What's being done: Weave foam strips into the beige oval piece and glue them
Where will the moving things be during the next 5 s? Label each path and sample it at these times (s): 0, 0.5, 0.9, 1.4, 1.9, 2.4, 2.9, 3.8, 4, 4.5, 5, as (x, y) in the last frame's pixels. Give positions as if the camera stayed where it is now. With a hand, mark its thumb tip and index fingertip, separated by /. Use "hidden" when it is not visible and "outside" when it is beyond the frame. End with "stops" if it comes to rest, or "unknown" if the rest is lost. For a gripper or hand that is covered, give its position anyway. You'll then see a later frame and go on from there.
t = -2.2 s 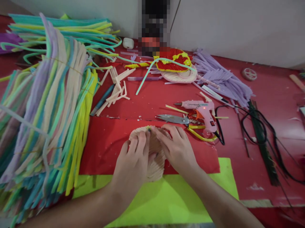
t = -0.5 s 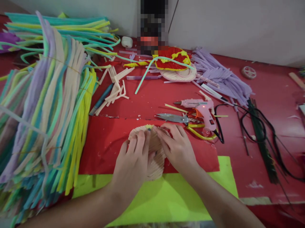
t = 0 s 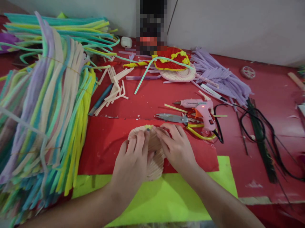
pink hot glue gun: (201, 108) (201, 108) (205, 109) (217, 97) (224, 98) (221, 105) (223, 108) stops
pale yellow pipe cleaner: (176, 108) (176, 108) (176, 108) (176, 108) (182, 109) (209, 96) (202, 110) (171, 118) (185, 103) (191, 101) (195, 112)
left hand: (147, 149)/(147, 132) (148, 149)/(149, 132) (149, 144)/(150, 127) (147, 125)/(144, 118) (174, 105)/(171, 107) (199, 73)/(201, 79) (207, 109)/(198, 115) (116, 145)/(118, 154) (114, 122)/(117, 130) (127, 111)/(130, 122) (149, 126)/(149, 121)
right hand: (161, 137)/(153, 128) (164, 135)/(157, 124) (213, 120)/(217, 114) (223, 113)/(222, 116) (231, 113)/(227, 114) (228, 114)/(226, 116) (217, 109)/(196, 125) (253, 97)/(236, 108) (247, 102)/(219, 112) (195, 110)/(181, 114) (167, 123)/(164, 124)

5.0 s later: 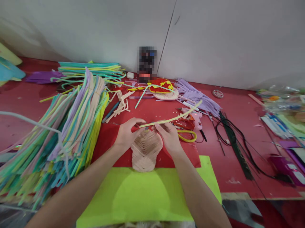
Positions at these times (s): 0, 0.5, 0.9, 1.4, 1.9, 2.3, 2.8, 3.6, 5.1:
pale yellow pipe cleaner: (173, 118) (173, 116) (172, 117) (166, 110) (178, 120) (181, 116) (183, 117) (175, 115) (175, 113)
left hand: (144, 127)/(145, 124) (144, 128)/(144, 128) (147, 132)/(147, 130) (148, 135)/(149, 132) (143, 126)/(144, 126) (143, 129)/(144, 131) (144, 135)/(140, 131) (145, 133)/(144, 128) (144, 128)/(143, 128)
right hand: (155, 124)/(154, 126) (153, 126)/(153, 126) (152, 127)/(152, 128) (152, 128)/(153, 130) (155, 125)/(154, 125) (150, 129)/(149, 129) (160, 122)/(159, 122) (152, 128)/(151, 128) (152, 128)/(154, 126)

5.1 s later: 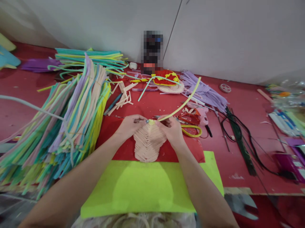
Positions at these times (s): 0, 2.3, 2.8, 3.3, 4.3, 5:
scissors with yellow and red handles: (183, 127) hidden (192, 118) (202, 128) (174, 130) (173, 130)

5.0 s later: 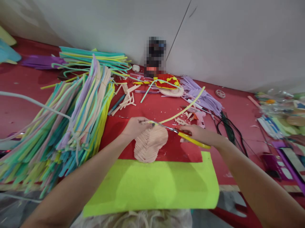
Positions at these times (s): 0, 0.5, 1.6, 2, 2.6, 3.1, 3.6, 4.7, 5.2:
pink hot glue gun: (199, 115) (199, 115) (199, 115) (199, 115) (199, 115) (199, 115) (199, 115) (199, 113) (236, 99)
pale yellow pipe cleaner: (185, 109) (179, 113) (182, 111) (183, 111) (177, 109) (169, 109) stops
scissors with yellow and red handles: (175, 130) (175, 131) (174, 130) (174, 130) (174, 131) (180, 125) (192, 124) (198, 129) (198, 129)
left hand: (154, 125)/(152, 126) (154, 125)/(151, 127) (154, 125)/(151, 126) (154, 125)/(152, 126) (154, 125)/(151, 126) (154, 125)/(151, 125) (154, 125)/(152, 124) (153, 126)/(152, 119) (153, 126)/(153, 119)
right hand: (178, 140)/(178, 135) (177, 141)/(179, 138) (178, 140)/(179, 139) (176, 140)/(179, 138) (176, 140)/(179, 138) (181, 134)/(186, 133) (192, 131)/(198, 130) (198, 118)/(199, 121) (230, 109)/(233, 107)

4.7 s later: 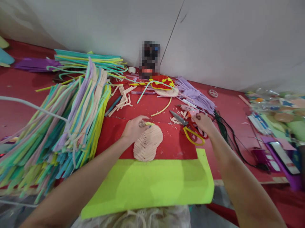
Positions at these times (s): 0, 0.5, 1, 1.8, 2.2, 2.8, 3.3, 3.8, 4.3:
pink hot glue gun: (193, 112) (226, 99) (211, 101) (175, 111) (173, 112) (171, 114) (172, 115) (170, 114) (166, 116)
left hand: (149, 126)/(149, 119) (150, 125)/(150, 118) (150, 125)/(150, 118) (144, 127)/(142, 123) (147, 128)/(145, 124) (148, 128)/(148, 123) (148, 126)/(148, 126) (146, 129)/(146, 124) (145, 130)/(144, 125)
right hand: (193, 117)/(194, 120) (221, 107)/(225, 105) (203, 111)/(206, 105) (171, 120)/(178, 115) (169, 122)/(177, 116) (168, 124)/(177, 117) (168, 125)/(176, 117) (169, 124)/(174, 116) (167, 124)/(170, 116)

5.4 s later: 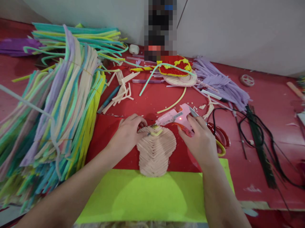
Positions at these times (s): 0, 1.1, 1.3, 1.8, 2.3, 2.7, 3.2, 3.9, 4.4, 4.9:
pink hot glue gun: (178, 118) (183, 118) (184, 118) (186, 117) (194, 111) stops
left hand: (147, 132)/(146, 127) (146, 131)/(146, 126) (147, 131)/(146, 127) (147, 132)/(146, 127) (148, 132)/(147, 127) (149, 132)/(148, 127) (149, 130)/(148, 127) (148, 128)/(148, 127) (147, 126)/(148, 124) (166, 175)/(166, 148)
right hand: (181, 127)/(183, 115) (186, 128)/(189, 118) (186, 129)/(190, 117) (190, 129)/(194, 116) (191, 119)/(203, 111) (173, 131)/(167, 129) (167, 133)/(161, 133) (168, 131)/(162, 129) (168, 131)/(163, 129) (169, 131)/(165, 127)

